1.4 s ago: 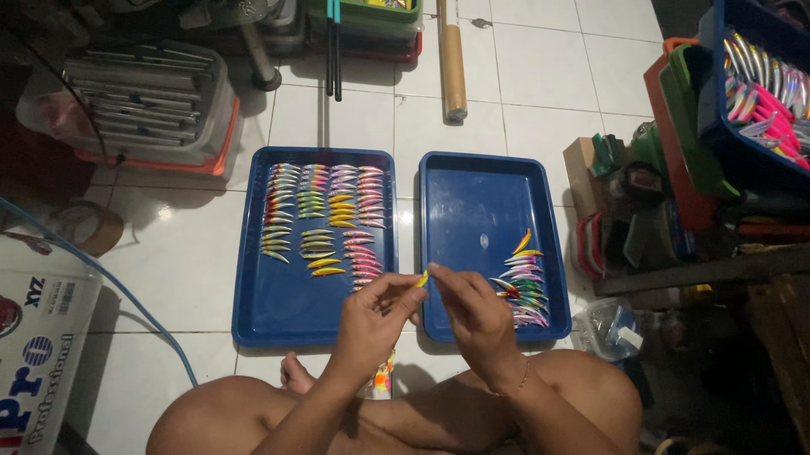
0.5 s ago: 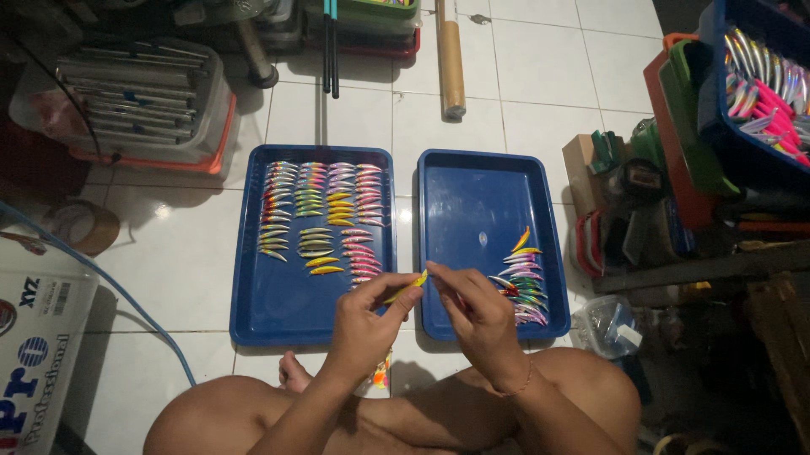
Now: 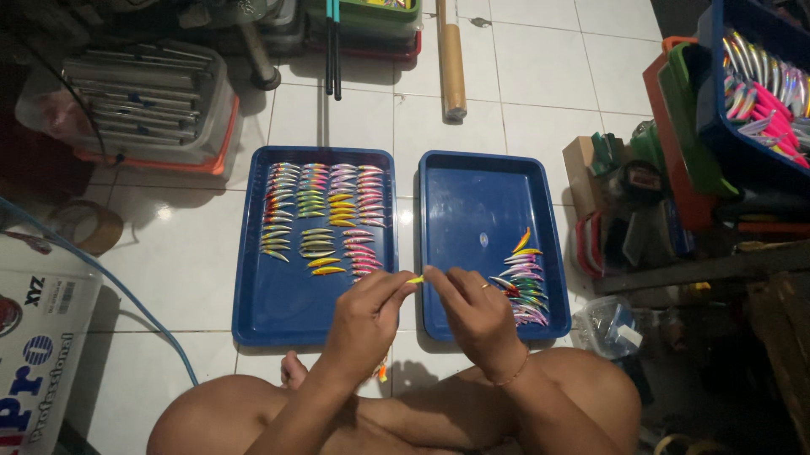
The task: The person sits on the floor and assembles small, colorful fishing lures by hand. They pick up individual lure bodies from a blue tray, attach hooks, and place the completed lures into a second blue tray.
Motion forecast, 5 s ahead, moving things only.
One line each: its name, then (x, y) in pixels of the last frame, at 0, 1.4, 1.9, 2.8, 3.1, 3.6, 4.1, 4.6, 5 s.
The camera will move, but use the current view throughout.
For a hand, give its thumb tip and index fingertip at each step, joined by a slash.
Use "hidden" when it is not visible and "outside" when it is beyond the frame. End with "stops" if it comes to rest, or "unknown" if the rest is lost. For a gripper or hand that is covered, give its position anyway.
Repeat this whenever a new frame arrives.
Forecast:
yellow fishing lure: (410, 282) (417, 297) (416, 287) (427, 299) (420, 302) (425, 301) (431, 295) (432, 295) (408, 287)
small thin metal tool: hidden (469, 297) (466, 295) (515, 276) (512, 275) (506, 274) (481, 299) (475, 308) (480, 302)
left hand: (411, 286)/(417, 280) (412, 297)/(422, 294) (410, 280)/(421, 273) (428, 303)/(434, 290) (424, 310)/(422, 295) (428, 307)/(433, 293) (434, 302)/(428, 296) (432, 300)/(428, 295) (410, 274)/(419, 269)
right hand: (441, 285)/(429, 271) (435, 292)/(437, 300) (439, 283)/(433, 283) (484, 252)/(478, 253) (438, 291)/(425, 290) (473, 261)/(465, 263) (450, 279)/(444, 300) (447, 283)/(448, 304) (454, 279)/(447, 280)

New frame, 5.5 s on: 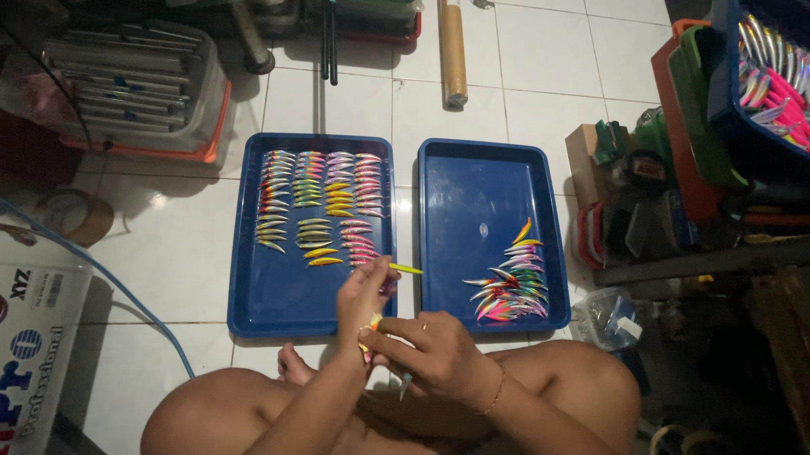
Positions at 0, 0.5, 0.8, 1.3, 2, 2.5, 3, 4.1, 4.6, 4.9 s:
yellow fishing lure: (402, 268) (415, 265) (410, 258) (414, 260) (419, 256) (417, 258) (419, 256) (328, 264) stops
yellow fishing lure: (523, 230) (523, 230) (523, 230) (523, 230) (523, 230) (523, 230) (523, 230) (525, 235) (505, 202) (412, 257)
small thin metal tool: (406, 380) (447, 288) (448, 277) (454, 271) (470, 256) (466, 256) (465, 256) hidden hidden hidden
left hand: (385, 262)/(390, 260) (398, 260)/(404, 254) (391, 249)/(388, 244) (407, 257)/(394, 254) (405, 260)/(397, 256) (404, 264)/(397, 261) (394, 262)/(373, 250) (312, 272)/(309, 272) (362, 246)/(352, 238) (402, 265)/(411, 249)
right hand: (379, 358)/(365, 335) (423, 275)/(412, 264) (419, 267)/(410, 256) (421, 267)/(412, 265) (434, 254)/(425, 250) (431, 255)/(422, 251) (435, 254)/(424, 250) (536, 220)/(543, 233) (502, 200)/(501, 212) (408, 273)/(410, 261)

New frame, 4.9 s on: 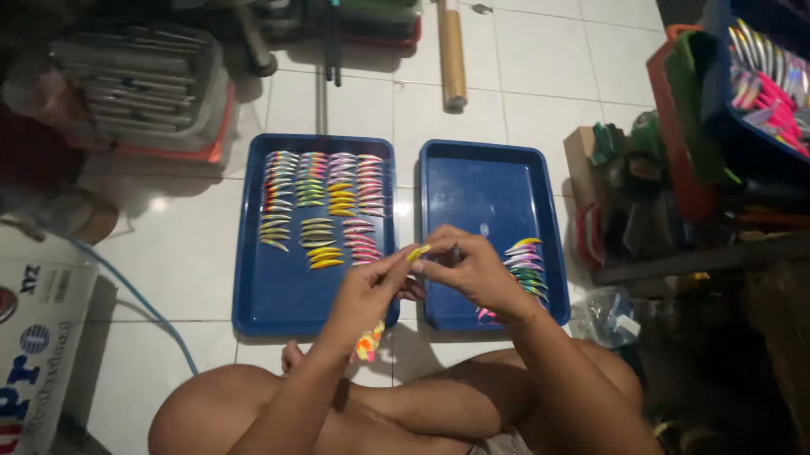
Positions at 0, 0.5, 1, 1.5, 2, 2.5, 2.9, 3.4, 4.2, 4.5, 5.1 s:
yellow fishing lure: (416, 254) (421, 264) (426, 267) (407, 266) (409, 263) (409, 262) (407, 267) (409, 266) (430, 277) (426, 278) (432, 284)
small thin metal tool: hidden hidden (467, 292) (451, 301) (454, 300) (470, 293) hidden hidden (495, 273) (502, 271) (491, 288)
left hand: (406, 263)/(414, 248) (418, 273)/(423, 255) (421, 274)/(432, 260) (413, 267)/(401, 261) (415, 262)/(418, 260) (411, 263)/(415, 252) (414, 271)/(414, 256) (420, 268)/(420, 253) (436, 280)/(441, 256) (438, 280)/(440, 255) (441, 287)/(446, 269)
right hand: (412, 270)/(414, 258) (447, 263)/(433, 240) (442, 268)/(440, 260) (437, 275)/(438, 275) (432, 283)/(435, 281) (426, 289)/(427, 274) (425, 294)/(425, 292) (438, 267)/(435, 265) (454, 296)/(444, 247) (444, 265)/(447, 258) (451, 270)/(457, 272)

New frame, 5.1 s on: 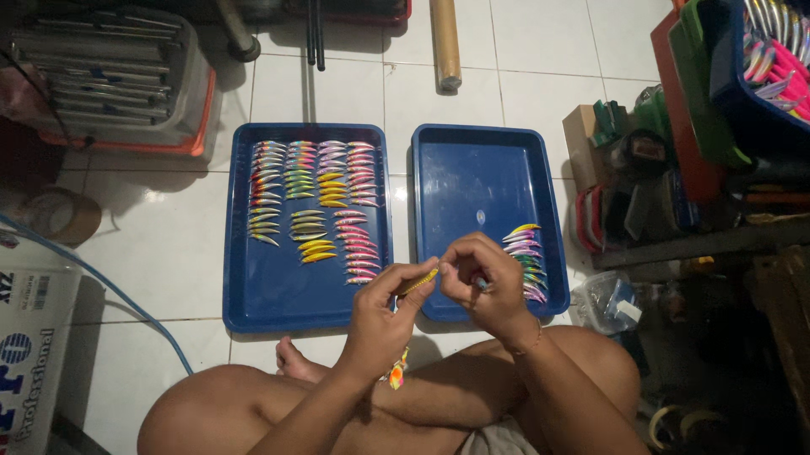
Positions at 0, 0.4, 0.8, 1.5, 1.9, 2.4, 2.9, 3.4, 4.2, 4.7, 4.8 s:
yellow fishing lure: (419, 282) (426, 273) (406, 266) (417, 284) (420, 296) (439, 317) (448, 321) (431, 315) (438, 307) (436, 287) (437, 286)
small thin metal tool: (482, 283) (483, 280) (487, 282) (432, 372) (460, 338) (492, 299) (495, 290) (499, 281) (505, 264) (476, 299) (475, 297)
left hand: (430, 284)/(436, 265) (426, 287)/(431, 262) (407, 274)/(412, 251) (407, 265)/(415, 268) (417, 275)/(430, 276) (438, 290)/(440, 290) (446, 298)/(453, 306) (431, 291)/(433, 300) (436, 290)/(438, 288) (440, 296)/(434, 289) (441, 295)/(434, 290)
right hand: (440, 265)/(446, 268) (439, 266)/(439, 265) (442, 269)/(439, 266) (375, 360)/(386, 345) (471, 267)/(479, 303) (447, 273)/(444, 276) (482, 232)/(480, 266) (442, 273)/(441, 275) (456, 262)/(478, 238) (449, 268)/(440, 282) (453, 264)/(447, 282)

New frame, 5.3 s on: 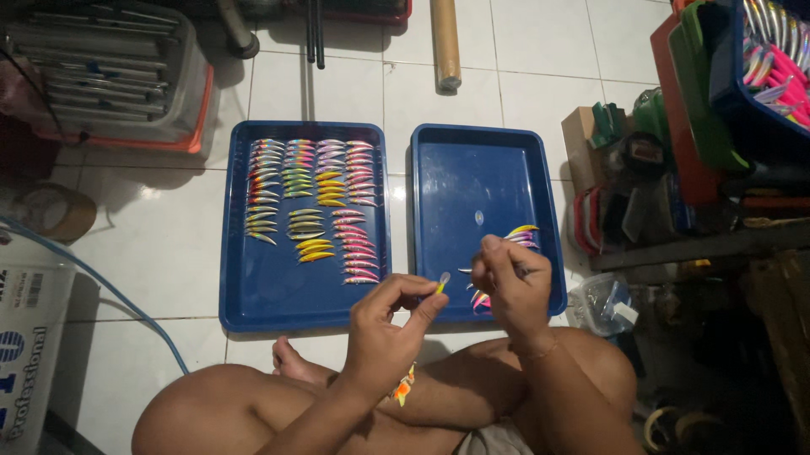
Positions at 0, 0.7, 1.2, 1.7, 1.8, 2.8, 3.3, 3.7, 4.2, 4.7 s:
yellow fishing lure: (438, 291) (437, 285) (420, 288) (435, 285) (437, 286) (409, 273) (423, 271) stops
small thin metal tool: (523, 272) (479, 283) (476, 275) (475, 276) (475, 272) (456, 317) (469, 314) (471, 304) stops
left hand: (441, 295)/(436, 291) (440, 292)/(434, 291) (428, 291)/(424, 291) (436, 292)/(432, 290) (440, 294)/(434, 291) (391, 258)/(402, 260) (398, 270)/(376, 240) (400, 265)/(393, 257) (406, 262)/(400, 252) (370, 252)/(363, 239)
right hand: (489, 240)/(483, 280) (450, 256)/(451, 283) (425, 273)/(437, 264) (442, 257)/(443, 280) (447, 251)/(448, 279) (409, 287)/(410, 276) (433, 281)/(430, 271) (425, 281)/(419, 265) (428, 274)/(420, 263) (431, 274)/(419, 269)

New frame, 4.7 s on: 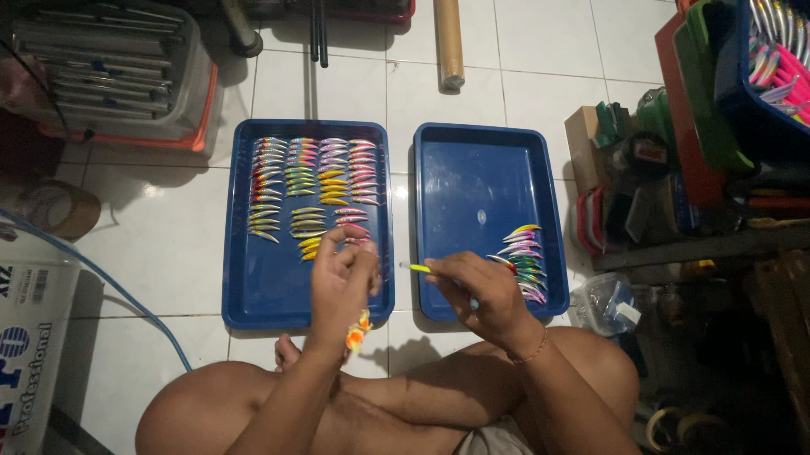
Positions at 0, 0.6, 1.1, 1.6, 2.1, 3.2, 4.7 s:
yellow fishing lure: (424, 268) (403, 238) (315, 265) (327, 260) stops
yellow fishing lure: (525, 227) (525, 227) (525, 227) (552, 222) (528, 196) (391, 271) (415, 275)
small thin metal tool: (473, 303) (491, 250) hidden hidden hidden hidden hidden
left hand: (373, 251)/(365, 238) (376, 246)/(376, 246) (299, 265)/(298, 268) (308, 262)/(299, 264) (399, 252)/(384, 236) (415, 271)/(414, 256) (410, 271)/(421, 267)
right hand: (434, 274)/(421, 268) (445, 249)/(439, 238) (532, 218)/(533, 220) (521, 221)/(534, 231) (501, 201)/(507, 203) (443, 263)/(448, 229) (444, 259)/(432, 245)

